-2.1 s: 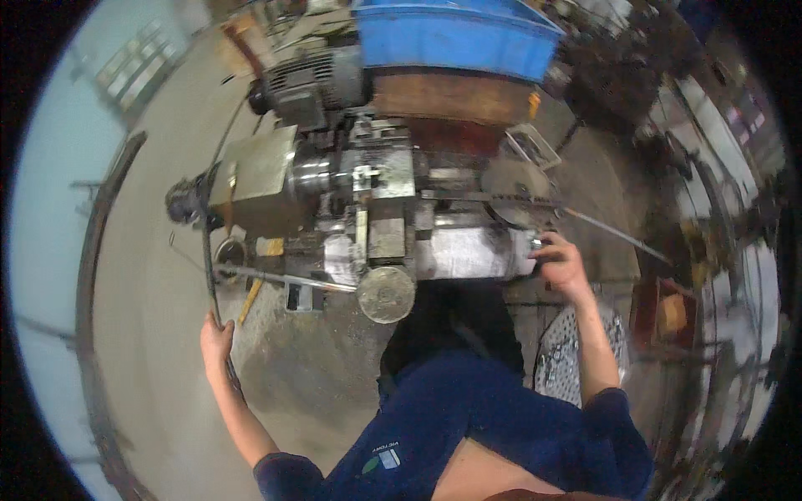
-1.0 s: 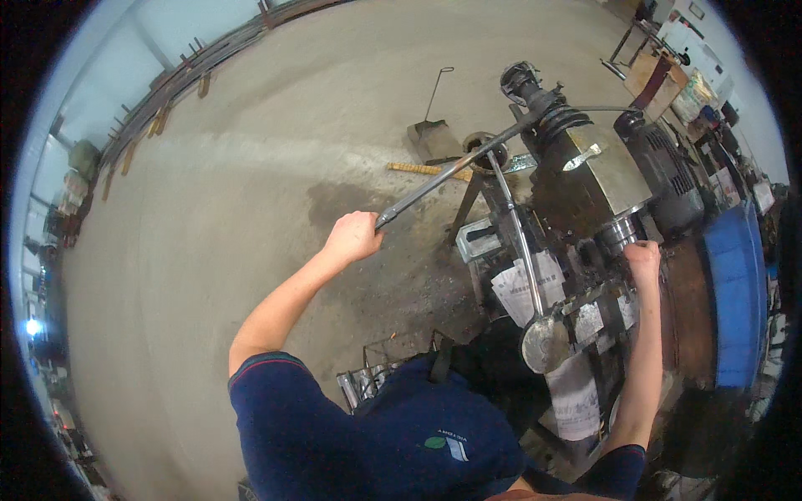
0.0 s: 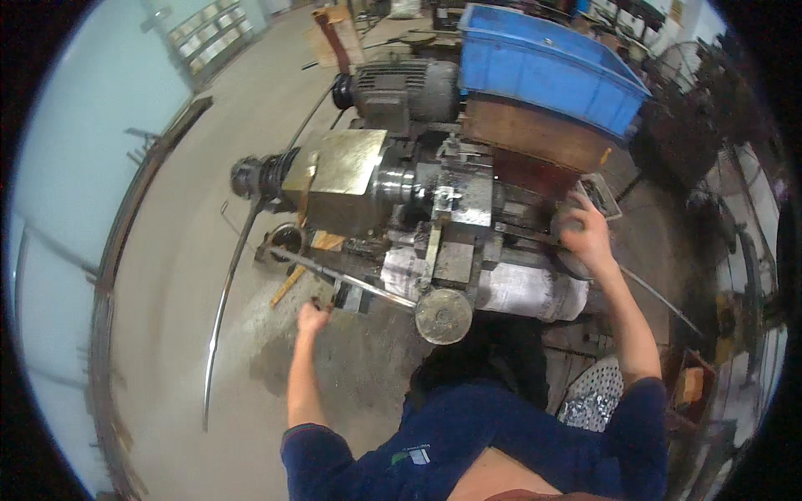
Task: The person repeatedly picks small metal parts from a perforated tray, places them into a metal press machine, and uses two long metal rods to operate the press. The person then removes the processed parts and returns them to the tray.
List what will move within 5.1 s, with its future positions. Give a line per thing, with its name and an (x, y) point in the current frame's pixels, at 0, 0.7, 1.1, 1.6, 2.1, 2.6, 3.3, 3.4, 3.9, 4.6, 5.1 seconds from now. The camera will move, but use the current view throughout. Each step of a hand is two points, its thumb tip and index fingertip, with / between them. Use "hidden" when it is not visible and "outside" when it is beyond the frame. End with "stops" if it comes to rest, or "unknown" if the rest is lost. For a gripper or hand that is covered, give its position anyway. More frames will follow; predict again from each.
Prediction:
long steel clamping lever: (223, 301) (223, 301) (223, 301) (223, 301) (223, 301) (223, 301) (223, 301) (223, 301) (228, 291) (260, 280) (264, 273)
steel feed lever on large disc: (658, 297) (653, 295) (621, 340) (611, 347) (657, 290) (663, 295) stops
left hand: (325, 305)/(314, 300) (300, 269)/(301, 276) (308, 255)/(314, 265) (308, 254)/(314, 269) (314, 254)/(321, 269) (340, 296)/(325, 295) (305, 286)/(297, 280) (280, 283)/(273, 275) (228, 325)/(218, 332) (272, 332)/(266, 333) (271, 315)/(268, 317)
right hand: (567, 232)/(565, 221) (649, 306)/(660, 297) (618, 359)/(626, 355) (602, 367)/(612, 363) (646, 295)/(662, 282) (583, 343)/(588, 330) (551, 245)/(548, 224) (518, 227)/(512, 205) (414, 213)/(415, 199) (443, 196)/(446, 185) (572, 119)/(565, 83)

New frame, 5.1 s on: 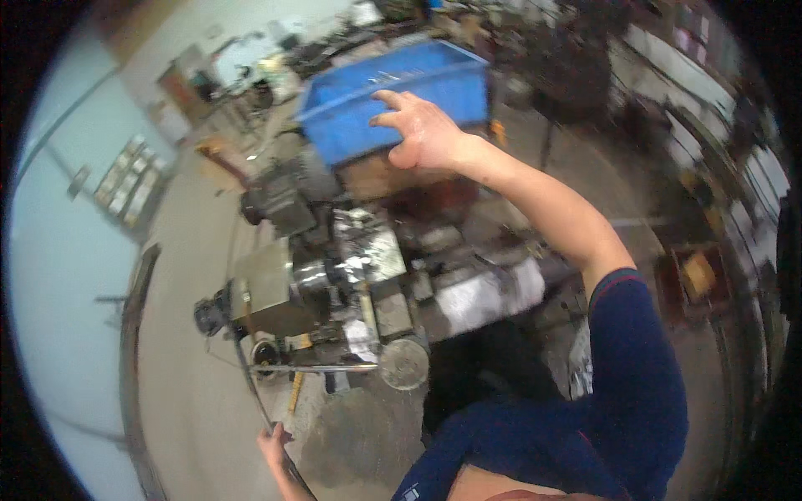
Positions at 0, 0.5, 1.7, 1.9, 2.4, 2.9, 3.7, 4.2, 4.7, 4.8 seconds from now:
long steel clamping lever: (257, 395) (251, 383) (250, 397) (249, 396) (251, 399) (260, 421) (232, 423) (240, 427) stops
steel feed lever on large disc: (633, 223) (633, 223) (633, 223) (633, 223) (633, 223) (633, 223) (633, 223) (633, 223) (610, 220) (609, 221)
small shiny metal part: hidden (622, 351) (612, 359) (614, 353) (392, 265) (334, 269) (336, 265) (334, 273) stops
left hand: (278, 426)/(278, 428) (262, 424)/(266, 421) (272, 424)/(273, 422) (274, 423)/(274, 420) (282, 437)/(270, 437) (300, 469)/(298, 476) (245, 466)/(238, 462) (341, 387)/(329, 385) (293, 388)/(289, 389) (281, 382)/(283, 386)
right hand: (404, 147)/(382, 119) (619, 357)/(622, 349) (608, 368)/(612, 365) (614, 353)/(619, 351) (417, 288)/(401, 275) (343, 281)/(342, 272) (342, 277)/(341, 270) (540, 252)/(536, 245) (603, 234)/(605, 215) (607, 234)/(609, 220)

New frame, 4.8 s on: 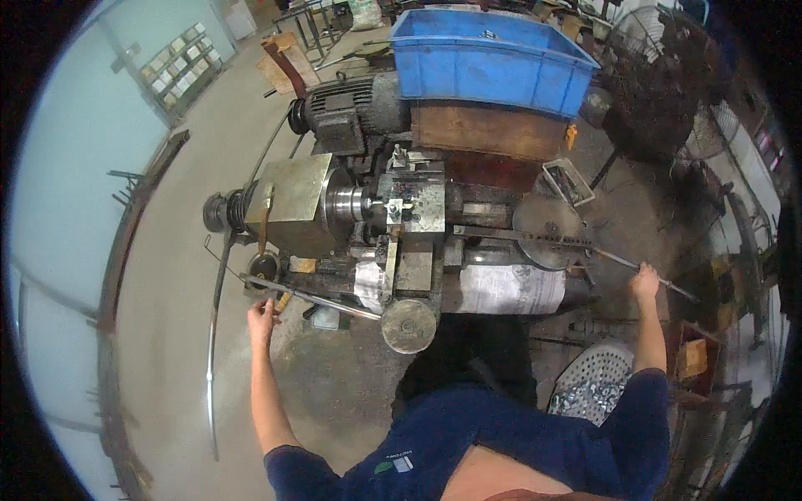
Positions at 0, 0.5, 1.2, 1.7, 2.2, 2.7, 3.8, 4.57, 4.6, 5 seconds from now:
long steel clamping lever: (212, 332) (212, 332) (212, 332) (212, 332) (212, 332) (212, 332) (222, 331) (242, 310) stops
steel feed lever on large disc: (642, 269) (601, 335) (605, 326) (645, 273) stops
small shiny metal part: (373, 204) (373, 204) (373, 204) (373, 204) (373, 204) (373, 204) (375, 203) (446, 104) (457, 79) hidden
left hand: (272, 299)/(273, 303) (282, 281)/(288, 291) (279, 284)/(286, 304) (284, 298)/(292, 307) (332, 312)/(324, 320) (308, 324)/(298, 319) (232, 357)/(228, 362) (262, 348)/(261, 347) stops
right hand: (634, 280)/(641, 268) (596, 352)/(606, 346) (602, 344)/(613, 333) (598, 294)/(615, 268) (564, 338)/(568, 326) (548, 273)/(547, 257) (383, 223)/(384, 214) (462, 142)/(452, 124) (469, 116)/(456, 93) (518, 128)/(508, 98)

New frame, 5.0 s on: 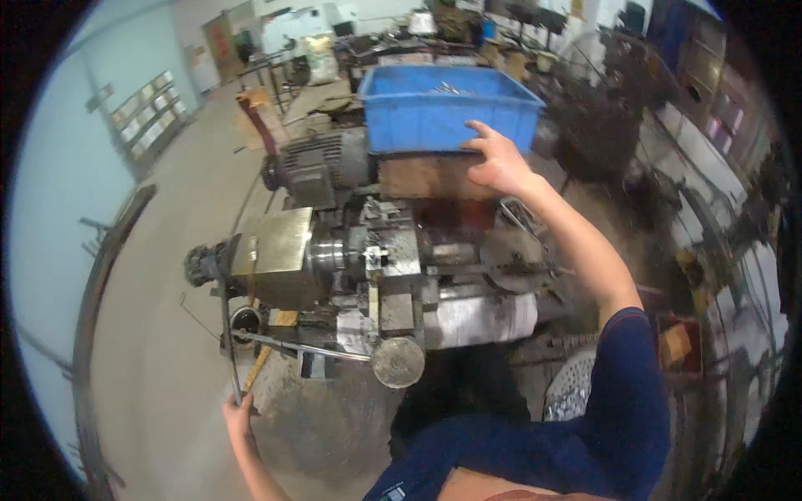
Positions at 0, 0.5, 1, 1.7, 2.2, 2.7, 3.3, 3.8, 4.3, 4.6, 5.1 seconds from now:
long steel clamping lever: (231, 357) (218, 355) (221, 353) (220, 348) (225, 354) (234, 383) (236, 377) (241, 388) (200, 393) (207, 404) (206, 389)
small shiny metal part: hidden hidden (579, 406) (545, 440) (571, 378) (358, 255) (348, 250) (344, 243) (356, 234) (351, 237) (351, 254)
left hand: (249, 396)/(248, 396) (233, 389)/(234, 396) (235, 389)/(233, 391) (234, 386)/(235, 394) (239, 391)/(236, 391) (257, 430)/(249, 432) (259, 430)/(252, 431) (267, 452)/(261, 452) (195, 437)/(193, 435) (210, 439)/(209, 438) (258, 386)/(248, 383)
right hand: (481, 170)/(470, 145) (594, 383)/(595, 380) (577, 413)/(582, 403) (535, 458)/(546, 438) (564, 395)/(562, 382) (377, 278)/(371, 269) (354, 259)/(355, 254) (346, 245)/(349, 241) (357, 232)/(364, 231) (352, 236)/(358, 235) (473, 245)/(464, 233)

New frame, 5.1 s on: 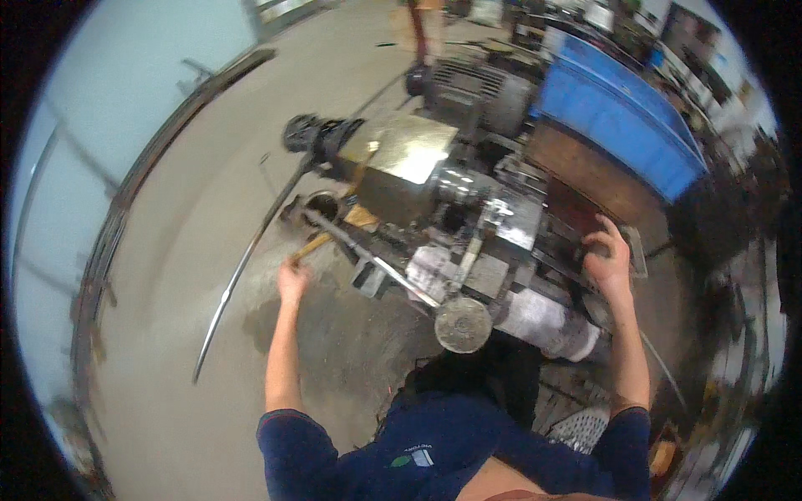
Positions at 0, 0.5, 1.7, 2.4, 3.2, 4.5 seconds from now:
long steel clamping lever: (234, 278) (234, 278) (234, 278) (234, 278) (234, 278) (293, 251)
steel feed lever on large disc: (662, 363) (660, 366) (599, 404) (662, 369) stops
left hand: (310, 269)/(302, 262) (349, 267)/(350, 259) (347, 223)/(346, 235) (338, 243)/(339, 251) (364, 281)/(354, 271) (291, 295)/(275, 302)
right hand: (594, 257)/(593, 242) (650, 363)/(660, 350) (588, 422)/(597, 422) (611, 372)/(636, 357) (594, 363)/(600, 351) (476, 216)/(478, 207)

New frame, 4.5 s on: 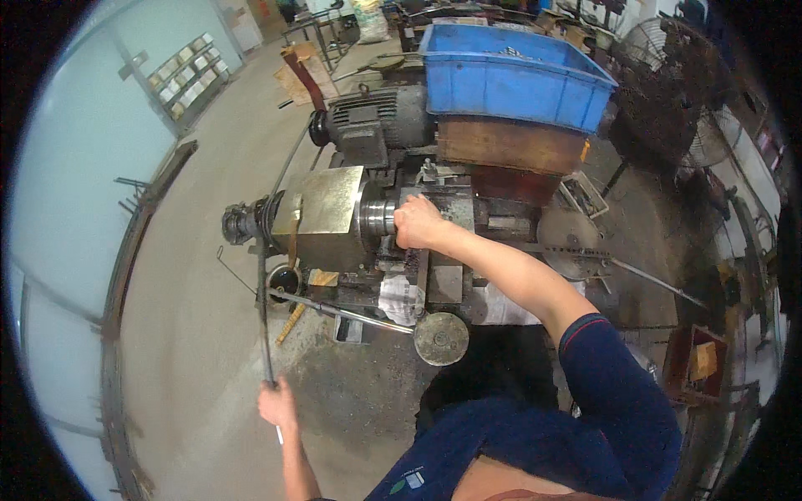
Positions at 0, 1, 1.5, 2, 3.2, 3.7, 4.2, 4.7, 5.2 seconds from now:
long steel clamping lever: (264, 338) (245, 334) (265, 330) (307, 323) (270, 369) (270, 369) (270, 369) (266, 340) (232, 335)
small shiny metal part: hidden hidden (611, 393) (608, 389) (541, 313) (489, 305) (420, 263) (400, 215) (397, 214)
right hand: (408, 238)/(408, 228) (604, 254)/(602, 231) (601, 404)/(606, 398) (604, 395)/(607, 393) (541, 360)/(531, 325) (506, 346)/(487, 315) (442, 297)/(429, 278) (407, 227)/(410, 218) (401, 218)/(411, 214)

